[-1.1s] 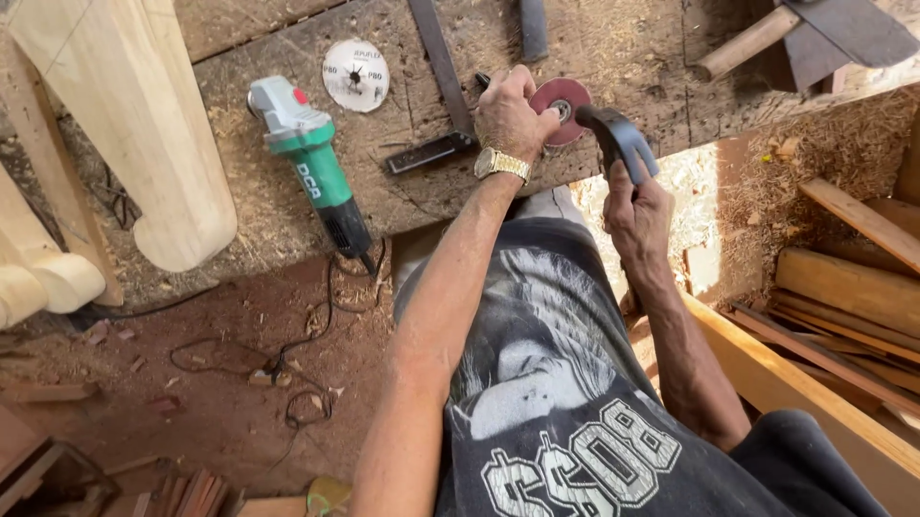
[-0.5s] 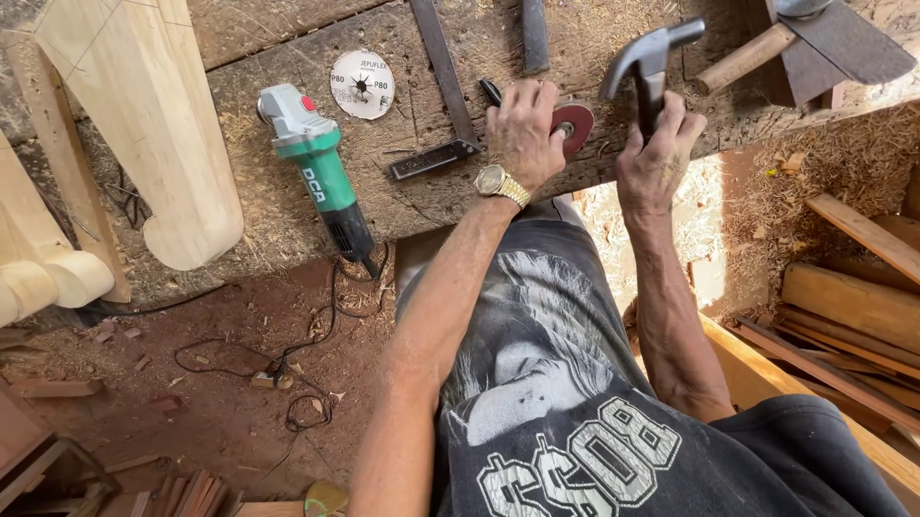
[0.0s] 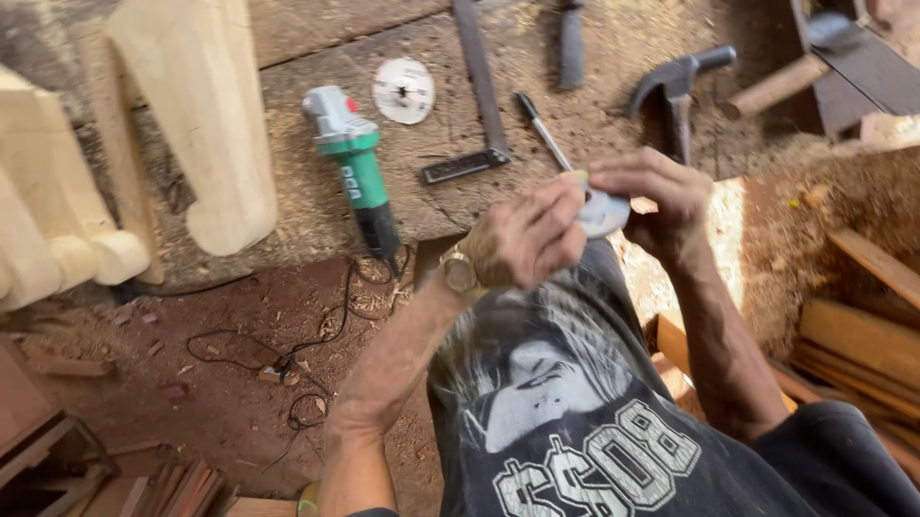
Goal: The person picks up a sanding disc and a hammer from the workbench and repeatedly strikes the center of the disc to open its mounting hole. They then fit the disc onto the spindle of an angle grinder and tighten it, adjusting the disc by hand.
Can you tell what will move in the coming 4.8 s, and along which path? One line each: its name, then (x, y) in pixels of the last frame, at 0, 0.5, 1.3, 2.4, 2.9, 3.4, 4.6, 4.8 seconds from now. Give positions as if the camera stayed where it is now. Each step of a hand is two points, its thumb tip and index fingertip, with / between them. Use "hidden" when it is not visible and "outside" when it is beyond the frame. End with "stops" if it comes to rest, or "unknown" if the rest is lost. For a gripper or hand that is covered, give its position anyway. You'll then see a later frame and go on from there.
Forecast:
red sanding disc with grey backing: (595, 205) (483, 305) (302, 245) (257, 390) (292, 337) (263, 345) (268, 323) (278, 325)
green DCA angle grinder: (355, 175) (355, 175) (355, 175) (323, 322) (352, 320) (362, 349) (363, 361) (368, 364)
left hand: (588, 227)/(570, 227) (486, 366)/(466, 346) (297, 253)/(285, 244) (242, 394)/(227, 354) (277, 346)/(276, 308) (236, 337)/(225, 302) (224, 334)/(250, 266) (243, 317)/(262, 257)
right hand: (590, 201)/(594, 172) (506, 288)/(502, 284) (371, 157)/(401, 155) (326, 253)/(278, 285) (386, 234)/(320, 255) (432, 276)/(325, 285) (421, 287)/(359, 256) (420, 287)/(367, 250)

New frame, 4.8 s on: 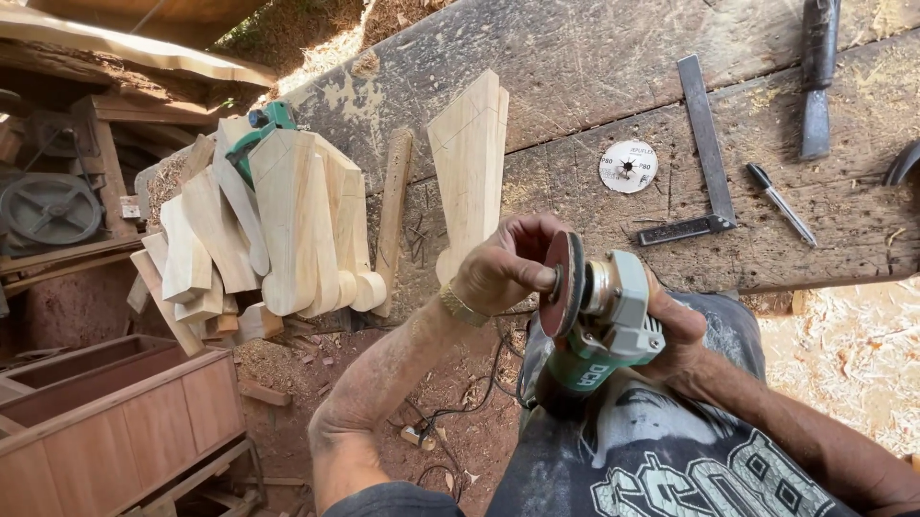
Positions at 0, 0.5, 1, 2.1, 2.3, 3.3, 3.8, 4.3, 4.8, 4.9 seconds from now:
red sanding disc with grey backing: (562, 284) (576, 297) (591, 310) (611, 288) (618, 282) (630, 289) (636, 293) (615, 293) (592, 280) (595, 289)
green DCA angle grinder: (591, 353) (599, 395) (607, 372) (607, 355) (600, 356) (628, 366) (613, 357) (600, 361) (587, 345) (591, 346)
left hand: (543, 273)/(562, 236) (629, 356)/(584, 358) (573, 303)/(601, 272) (658, 244)/(648, 241) (661, 259)/(652, 248) (783, 341)/(747, 319) (728, 230)/(700, 249) (670, 227)/(684, 210) (624, 189)/(597, 239) (636, 216)/(605, 251)
right hand: (657, 286)/(598, 266) (658, 327)/(587, 298) (658, 309)/(580, 301) (670, 285)/(590, 299) (679, 298)/(593, 307) (686, 300)/(649, 329) (708, 316)/(616, 304) (670, 304)/(591, 315) (653, 280)/(582, 280) (661, 293)/(582, 290)

